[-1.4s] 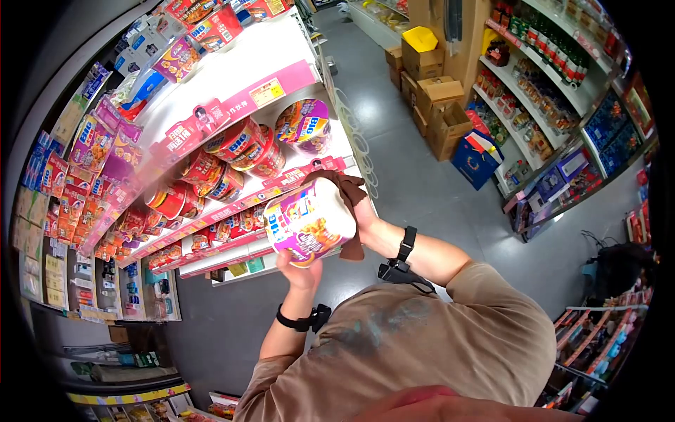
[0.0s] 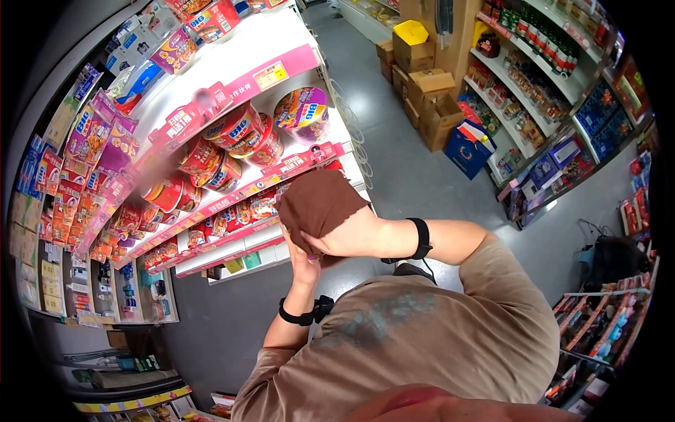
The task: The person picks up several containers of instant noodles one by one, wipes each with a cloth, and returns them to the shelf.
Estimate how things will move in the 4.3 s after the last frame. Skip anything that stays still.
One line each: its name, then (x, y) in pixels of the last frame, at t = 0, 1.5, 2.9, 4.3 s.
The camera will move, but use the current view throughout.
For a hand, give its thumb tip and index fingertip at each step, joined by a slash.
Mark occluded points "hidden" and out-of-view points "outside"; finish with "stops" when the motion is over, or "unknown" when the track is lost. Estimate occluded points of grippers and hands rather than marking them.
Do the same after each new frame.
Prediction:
purple instant noodle cup: (301, 218) (306, 205) (148, 158) (151, 33)
brown cloth: (316, 205) (354, 221) (423, 167) (426, 180)
left hand: (296, 247)/(285, 212) (268, 248)/(283, 197) (74, 174)/(114, 125) (147, 30)/(136, 27)
right hand: (304, 228)/(290, 206) (341, 181)/(314, 174) (425, 146)/(413, 137) (439, 168)/(437, 165)

